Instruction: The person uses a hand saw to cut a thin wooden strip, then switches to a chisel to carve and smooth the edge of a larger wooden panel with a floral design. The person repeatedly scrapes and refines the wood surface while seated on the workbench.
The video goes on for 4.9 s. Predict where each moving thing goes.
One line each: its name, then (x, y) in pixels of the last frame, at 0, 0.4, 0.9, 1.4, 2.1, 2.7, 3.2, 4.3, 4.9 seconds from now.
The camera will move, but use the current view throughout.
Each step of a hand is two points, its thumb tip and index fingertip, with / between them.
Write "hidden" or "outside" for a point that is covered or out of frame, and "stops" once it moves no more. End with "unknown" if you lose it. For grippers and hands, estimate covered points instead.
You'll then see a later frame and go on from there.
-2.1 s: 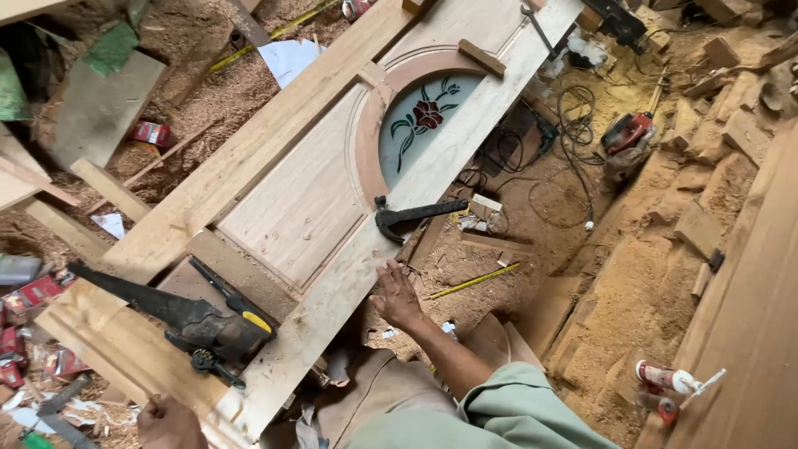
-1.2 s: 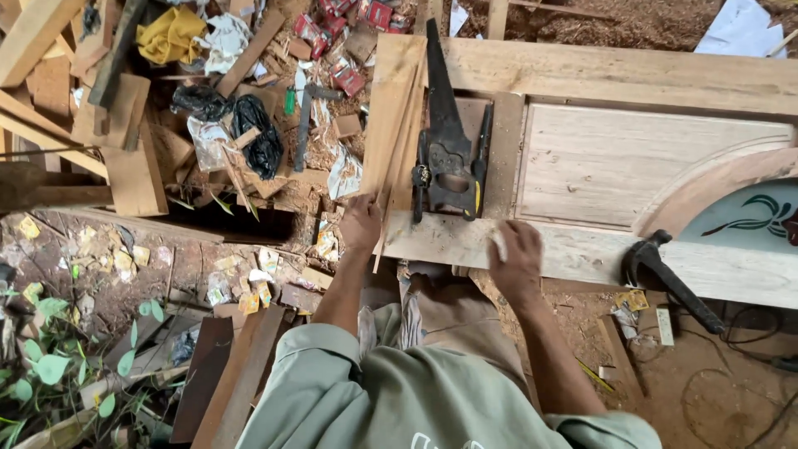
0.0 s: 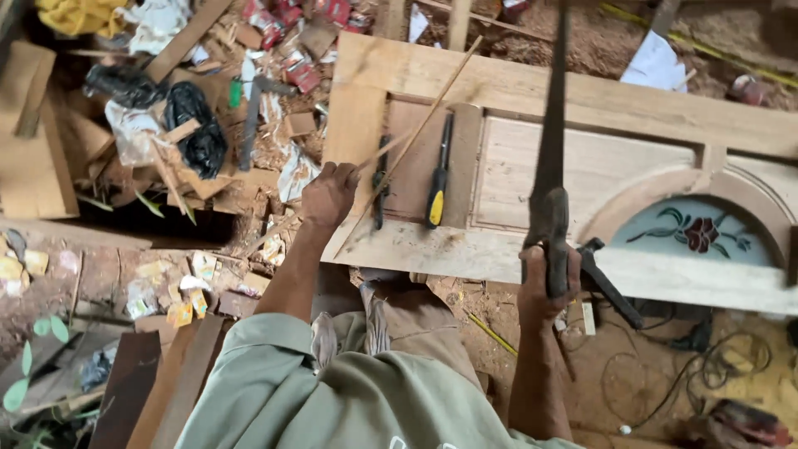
hand saw with dark handle: (551, 168) (581, 226) (568, 221) (530, 131) (550, 178) (563, 236) (561, 241) (631, 310) (522, 352)
bunch of thin wooden strips: (405, 143) (420, 146) (416, 147) (397, 243) (462, 299) (483, 340) (483, 340) (470, 312) (465, 330)
left hand: (357, 177)/(352, 175) (394, 182)/(382, 165) (403, 172)/(399, 161) (386, 280)/(381, 259) (464, 285)/(452, 269) (521, 399)/(511, 385) outside/(551, 429) (443, 317)/(445, 309) (450, 332)/(442, 331)
right hand: (536, 253)/(548, 253) (555, 293)/(559, 296) (549, 291)/(553, 292) (527, 198)/(530, 200) (580, 261)/(581, 253) (613, 315)/(611, 313) (627, 339)/(624, 320) (723, 430)/(718, 419) (581, 400)/(584, 382)

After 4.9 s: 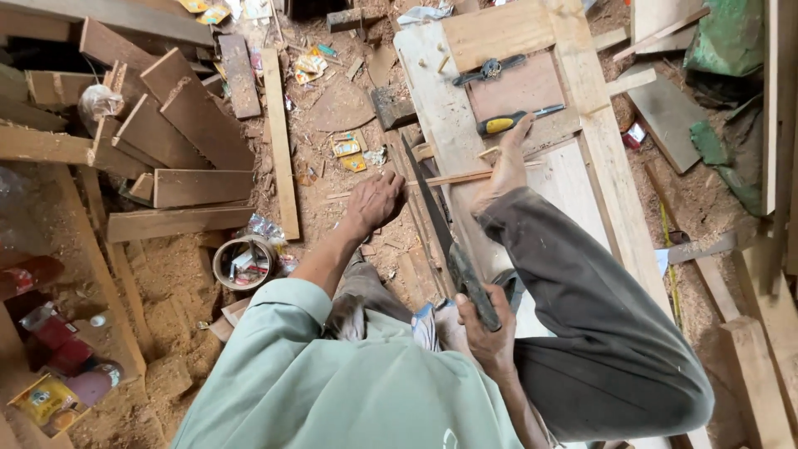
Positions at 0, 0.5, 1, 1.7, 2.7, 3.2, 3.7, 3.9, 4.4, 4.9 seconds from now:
hand saw with dark handle: (448, 243) (442, 237) (444, 240) (409, 169) (506, 187) (443, 229) (439, 222) (435, 216) (436, 216) (429, 198)
bunch of thin wooden strips: (436, 181) (431, 176) (429, 173) (434, 165) (466, 168) (434, 181) (423, 181) stops
left hand: (408, 188)/(396, 188) (410, 183)/(393, 190) (406, 180)/(392, 189) (402, 177)/(391, 188) (416, 183)/(437, 164) (372, 206)/(393, 190) (372, 208)/(383, 194) (370, 208)/(383, 192) (392, 197)/(389, 188) (409, 182)/(390, 195)
right hand: (461, 297)/(472, 295) (462, 308)/(475, 282) (454, 301)/(476, 274) (421, 220)/(436, 200) (508, 270)/(537, 250) (460, 288)/(476, 263) (452, 282)/(469, 255) (449, 278)/(467, 252) (453, 276)/(470, 249) (442, 250)/(458, 227)

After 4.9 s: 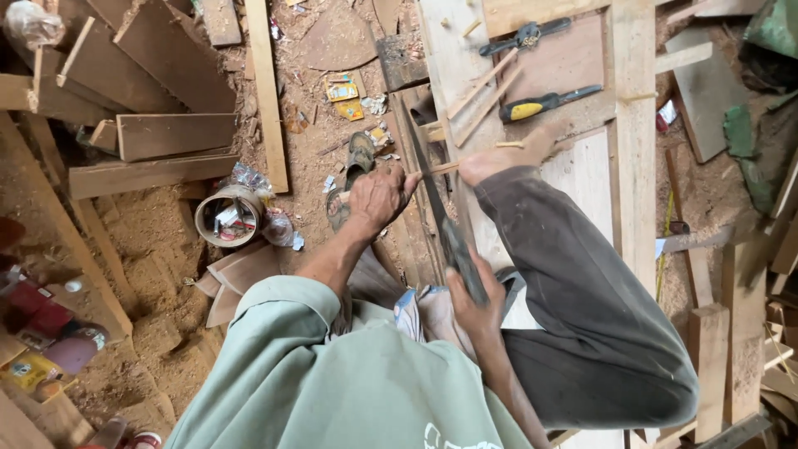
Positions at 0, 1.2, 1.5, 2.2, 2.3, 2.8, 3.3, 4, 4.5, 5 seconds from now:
hand saw with dark handle: (441, 215) (428, 204) (711, 252) (623, 212) (611, 205) (608, 79) (602, 95) stops
black claw hammer: hidden hidden hidden hidden hidden (507, 289) (511, 294) (536, 269) (598, 224) (590, 232)
bunch of thin wooden strips: (430, 171) (440, 157) hidden hidden hidden hidden hidden hidden hidden hidden
short thin wooden stick: hidden (381, 141) (432, 159) (503, 80) (505, 80) hidden hidden (449, 174) (452, 96) (457, 72)
left hand: (416, 176)/(393, 185) (393, 144)/(379, 154) (434, 164)/(426, 147) (490, 100)/(481, 83) (485, 104)/(473, 99) unknown
right hand: (448, 266)/(468, 242) (449, 264)/(474, 239) (670, 355)/(720, 358) (586, 292)/(620, 282) (565, 273)/(602, 254) (557, 169)/(580, 140) (501, 291)/(529, 286) (534, 278)/(542, 282) (606, 191)/(616, 205) (516, 53)/(536, 16)

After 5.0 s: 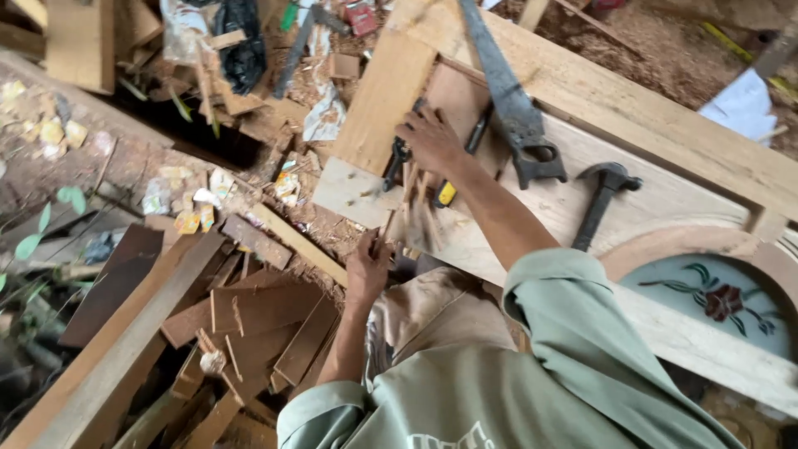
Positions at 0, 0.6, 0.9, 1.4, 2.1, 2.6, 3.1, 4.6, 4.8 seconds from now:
black metal spokeshave: (401, 146) (441, 140) (546, 260) (550, 315) (602, 287) (605, 299) (592, 334) (528, 306) (612, 312)
short thin wooden stick: (384, 232) (389, 227) (413, 226) (451, 242) (505, 265) (509, 264) (542, 311) (528, 306) (523, 304)
left hand: (388, 246)/(379, 233) (387, 243)/(379, 232) (407, 242)/(403, 226) (441, 241)/(436, 228) (497, 276)/(500, 264) (502, 273)/(503, 263) (539, 319)/(523, 318) (510, 311)/(499, 310) (505, 312)/(497, 311)
right hand: (415, 160)/(400, 136) (445, 153)/(444, 147) (531, 269)/(546, 250) (541, 326)/(552, 298) (579, 274)/(582, 285) (592, 300)/(596, 288) (594, 339)/(590, 331) (536, 319)/(535, 304) (590, 323)/(593, 313)

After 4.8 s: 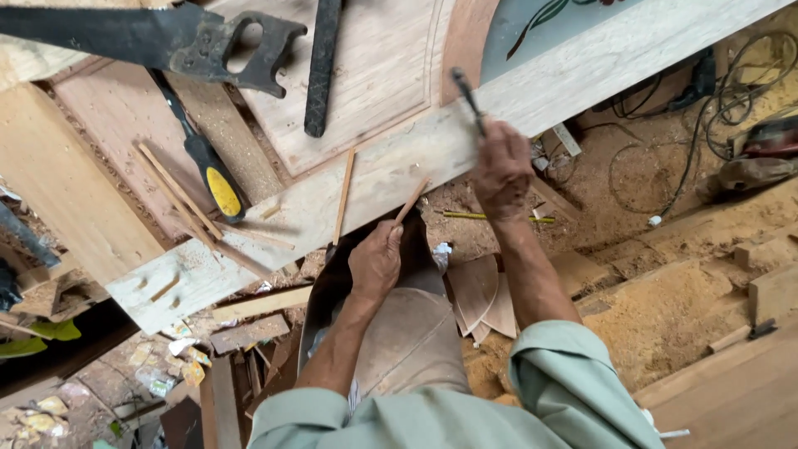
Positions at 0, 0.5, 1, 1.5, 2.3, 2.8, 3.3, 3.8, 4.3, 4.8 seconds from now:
black metal spokeshave: (481, 125) (424, 178) (469, 132) (448, 145) (461, 151) (398, 220) (421, 190) (478, 149) (472, 189) (438, 221)
short thin wooden stick: (410, 203) (408, 209) (416, 202) (416, 201) (417, 209) (421, 199) (409, 213) (324, 185) (321, 200) (321, 200)
short thin wooden stick: (344, 197) (344, 197) (344, 197) (344, 197) (344, 197) (344, 197) (344, 197) (344, 197) (365, 196) (385, 203)
left hand: (399, 231)/(398, 234) (401, 228)/(397, 230) (401, 231)/(397, 235) (401, 231)/(397, 230) (400, 230)/(397, 233) (398, 230)/(394, 233) (400, 231)/(395, 235) (329, 216)/(321, 220) (360, 212)/(340, 217) (396, 217)/(397, 220)
right hand: (475, 158)/(470, 143) (432, 195)/(423, 181) (467, 162)/(461, 147) (458, 164)/(454, 149) (460, 167)/(456, 153) (409, 231)/(398, 220) (450, 200)/(436, 188) (479, 161)/(482, 146) (443, 198)/(453, 199) (410, 243)/(421, 237)

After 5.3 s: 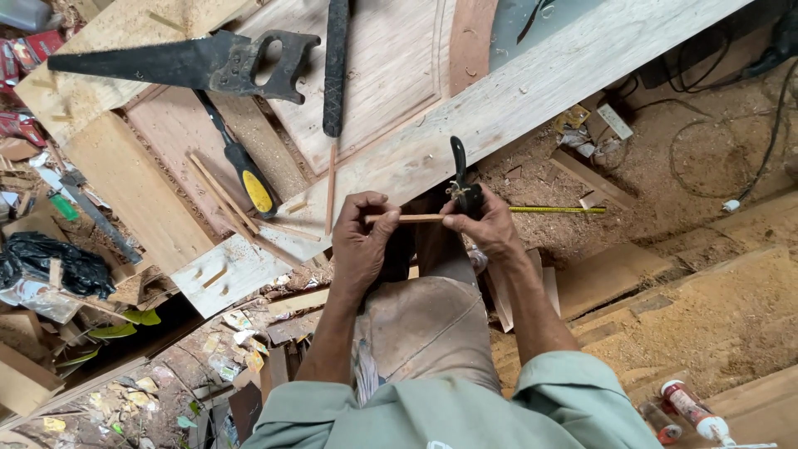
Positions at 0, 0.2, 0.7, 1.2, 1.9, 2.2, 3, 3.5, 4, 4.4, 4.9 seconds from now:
black metal spokeshave: (463, 193) (467, 169) (455, 167) (455, 144) (411, 201) (479, 119) (505, 94) (436, 163) (432, 178) (459, 136) (444, 158)
short thin wooden stick: (411, 218) (421, 216) (427, 190) (423, 190) (428, 181) (423, 191) (420, 198) (421, 196) (417, 201) (421, 188) (416, 195)
left hand: (396, 211)/(386, 199) (398, 227)/(399, 218) (414, 215)/(416, 218) (412, 217)/(413, 220) (416, 217)/(409, 215) (415, 217)/(412, 219) (408, 220)/(406, 223) (416, 217)/(414, 221) (414, 217)/(410, 222) (411, 217)/(408, 221) (410, 217)/(403, 218)
right hand: (442, 221)/(452, 205) (448, 200)/(456, 183) (455, 175)/(450, 157) (468, 162)/(456, 148) (429, 213)/(415, 200) (478, 147)/(468, 128) (507, 118)/(498, 99) (443, 179)/(439, 164) (444, 183)/(437, 175) (458, 168)/(449, 158) (446, 177)/(443, 163)

